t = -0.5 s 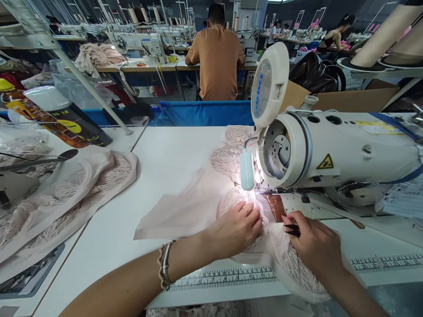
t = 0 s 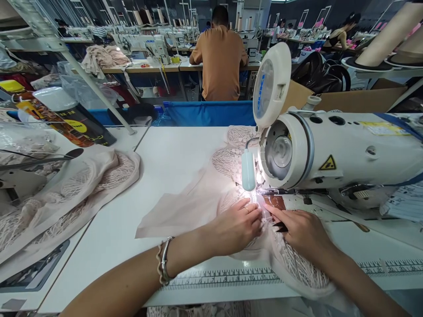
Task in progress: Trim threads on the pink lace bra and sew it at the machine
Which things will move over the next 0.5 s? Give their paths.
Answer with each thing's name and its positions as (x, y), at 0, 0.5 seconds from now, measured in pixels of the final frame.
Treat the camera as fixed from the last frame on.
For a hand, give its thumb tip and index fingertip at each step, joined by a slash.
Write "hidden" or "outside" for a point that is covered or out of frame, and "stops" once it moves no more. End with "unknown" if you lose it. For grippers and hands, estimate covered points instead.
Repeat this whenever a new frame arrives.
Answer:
pink lace bra: (262, 219) (261, 211)
black thread snips: (282, 227) (277, 217)
right hand: (292, 226)/(265, 206) (286, 212)/(262, 198)

